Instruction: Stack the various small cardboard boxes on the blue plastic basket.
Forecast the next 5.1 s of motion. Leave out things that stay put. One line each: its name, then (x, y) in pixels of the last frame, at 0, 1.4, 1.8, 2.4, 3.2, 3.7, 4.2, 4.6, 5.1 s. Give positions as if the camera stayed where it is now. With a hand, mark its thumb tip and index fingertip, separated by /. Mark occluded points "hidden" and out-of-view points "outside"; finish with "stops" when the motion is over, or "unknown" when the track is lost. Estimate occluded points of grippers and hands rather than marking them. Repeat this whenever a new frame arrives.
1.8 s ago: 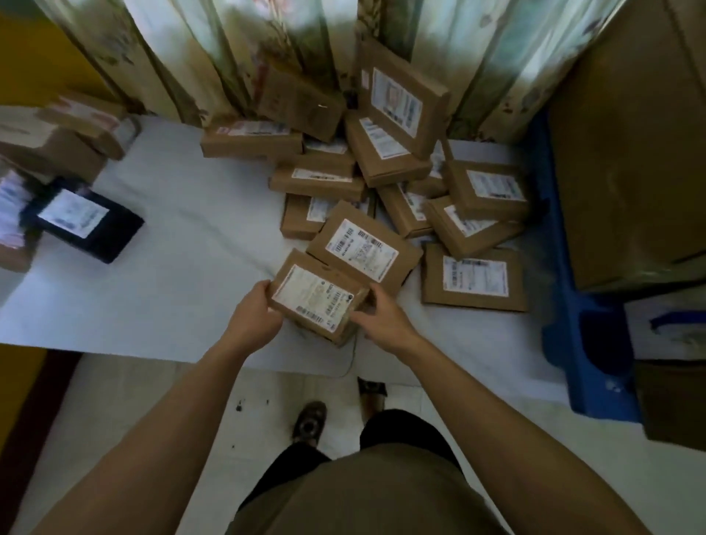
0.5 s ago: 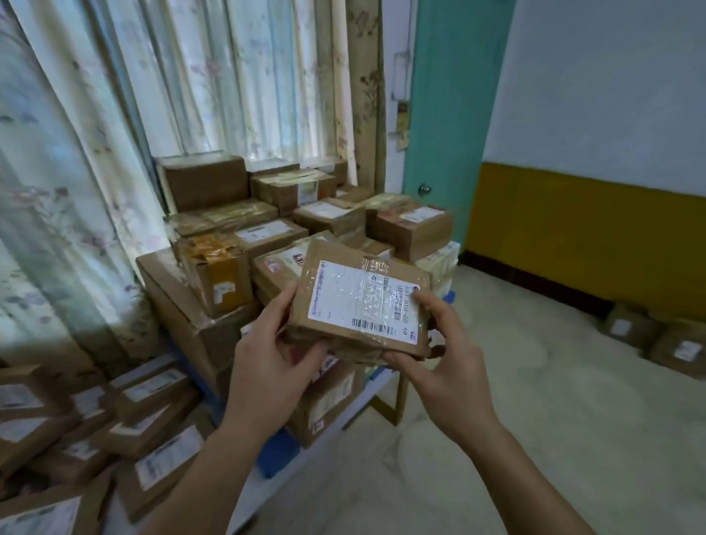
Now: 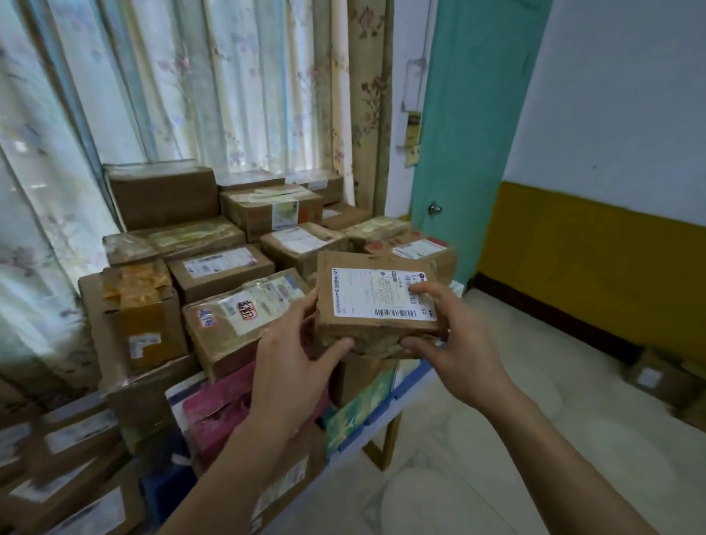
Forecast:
clear-taped brown box with white label: (378, 302) (342, 287) stops
left hand: (351, 339)/(324, 288) (317, 299)/(292, 280) (160, 348)/(127, 323) (152, 373)/(112, 337) unknown
right hand: (404, 343)/(411, 288) (373, 266)/(362, 237) (269, 294)/(254, 258) (166, 335)/(161, 294) outside unknown

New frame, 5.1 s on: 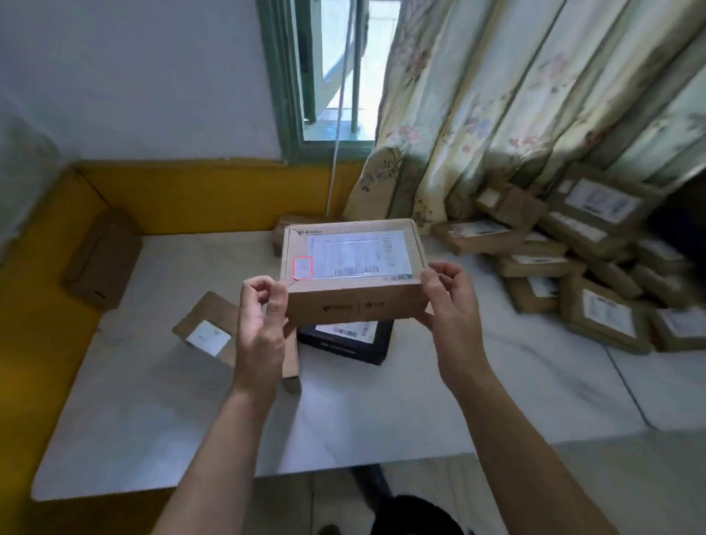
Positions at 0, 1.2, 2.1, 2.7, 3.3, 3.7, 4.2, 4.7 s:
brown mailer box with red-outlined sticker: (353, 268) outside outside outside outside outside outside hidden
left hand: (286, 284)/(286, 289) outside outside outside outside outside outside outside
right hand: (423, 269)/(425, 265) outside outside outside outside outside outside outside

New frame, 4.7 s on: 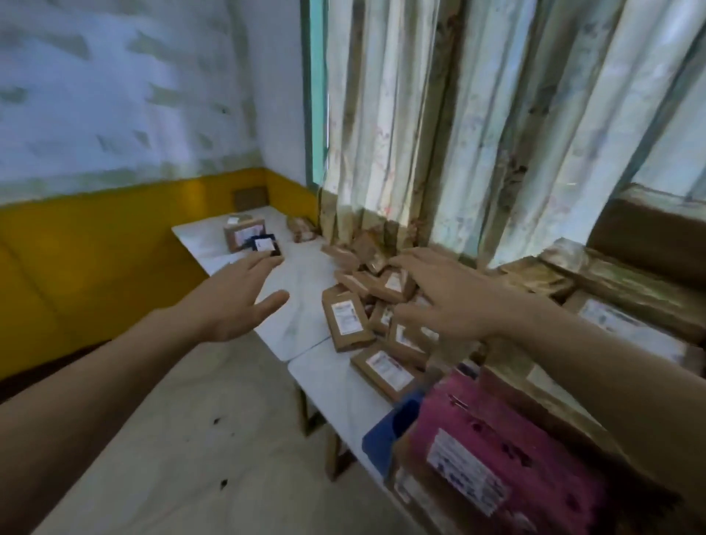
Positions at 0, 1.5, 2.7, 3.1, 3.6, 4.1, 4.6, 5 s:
black box with white label: (265, 246) (265, 246) (257, 211) (258, 224) (318, 262) (508, 247) (640, 247) (641, 244)
left hand: (290, 290)/(280, 254) (231, 228)/(235, 222) (257, 210)/(264, 204) (280, 212)/(290, 218) (359, 239)/(359, 239) (501, 215)/(504, 221) (614, 256)/(609, 233) (583, 256)/(586, 217)
right hand: (388, 301)/(388, 249) (254, 239)/(267, 237) (270, 224)/(281, 222) (253, 250)/(271, 230) (299, 303)/(327, 269) (524, 298)/(582, 273) (689, 290)/outside (683, 282)/outside

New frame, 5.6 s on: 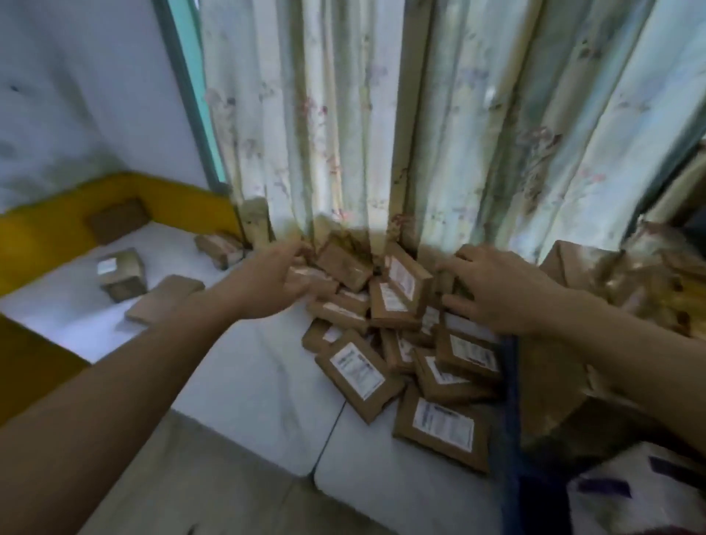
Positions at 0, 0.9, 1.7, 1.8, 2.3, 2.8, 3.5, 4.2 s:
brown box with red-and-white tape: (219, 249) (219, 249) (214, 249) (209, 248) (225, 262) (296, 366) outside outside
left hand: (312, 281)/(311, 250) (171, 289)/(168, 272) (197, 247)/(191, 240) (189, 240)/(191, 243) (195, 259)/(200, 258) (278, 326)/(298, 313) (693, 337)/outside outside
right hand: (436, 292)/(431, 260) (231, 291)/(242, 280) (208, 254)/(226, 254) (209, 248)/(224, 250) (236, 258)/(249, 259) (304, 410)/(325, 388) outside outside

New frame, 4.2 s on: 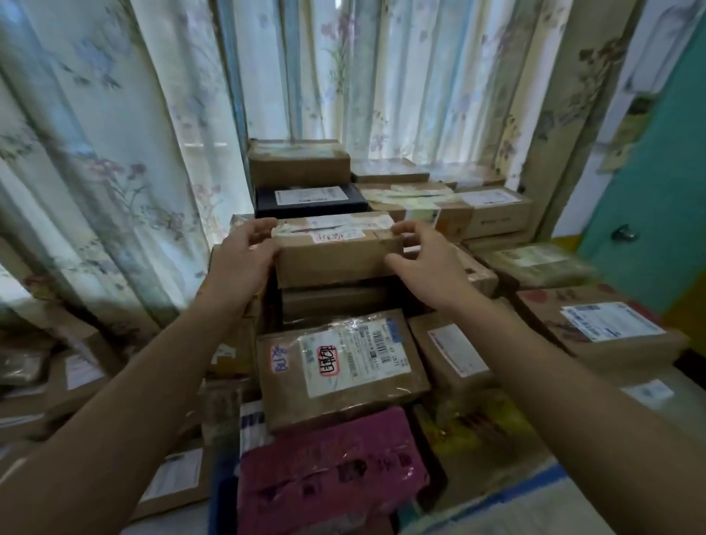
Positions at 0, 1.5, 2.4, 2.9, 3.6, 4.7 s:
brown box with red-and-white tape: (335, 247) (317, 254) stops
narrow brown box with yellow tape and stained label: (20, 358) (20, 358) (20, 358) (14, 362) (24, 371) (311, 449)
left hand: (283, 236)/(280, 221) outside outside outside outside (110, 452)/(125, 425)
right hand: (386, 255)/(392, 225) (17, 363)/(28, 302) outside/(15, 397) (10, 360)/(43, 340) (5, 371)/(23, 352) outside

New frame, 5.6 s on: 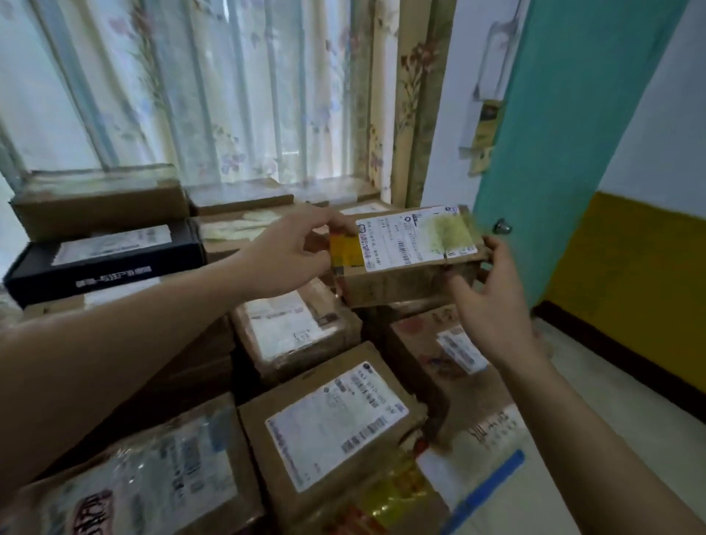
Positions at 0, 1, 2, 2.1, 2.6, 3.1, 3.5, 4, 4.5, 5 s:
narrow brown box with yellow tape and stained label: (408, 253) (378, 251) (383, 273) (378, 271) (367, 269) (374, 275) (377, 274) (383, 285) (375, 303) (374, 307)
left hand: (325, 251)/(357, 233) (332, 259)/(337, 245) (405, 291)/(379, 270) (400, 290)/(375, 271) (385, 289)/(364, 273) (394, 316)/(371, 296) (391, 316)/(375, 298) (396, 330)/(378, 311) (390, 341)/(372, 329) (382, 328)/(367, 324)
right hand: (446, 265)/(465, 231) (401, 245)/(400, 223) (363, 245)/(349, 227) (359, 248)/(346, 231) (352, 249)/(343, 243) (355, 258)/(350, 247) (353, 258)/(355, 250) (361, 271)/(363, 264) (355, 282)/(359, 278) (355, 275)/(358, 275)

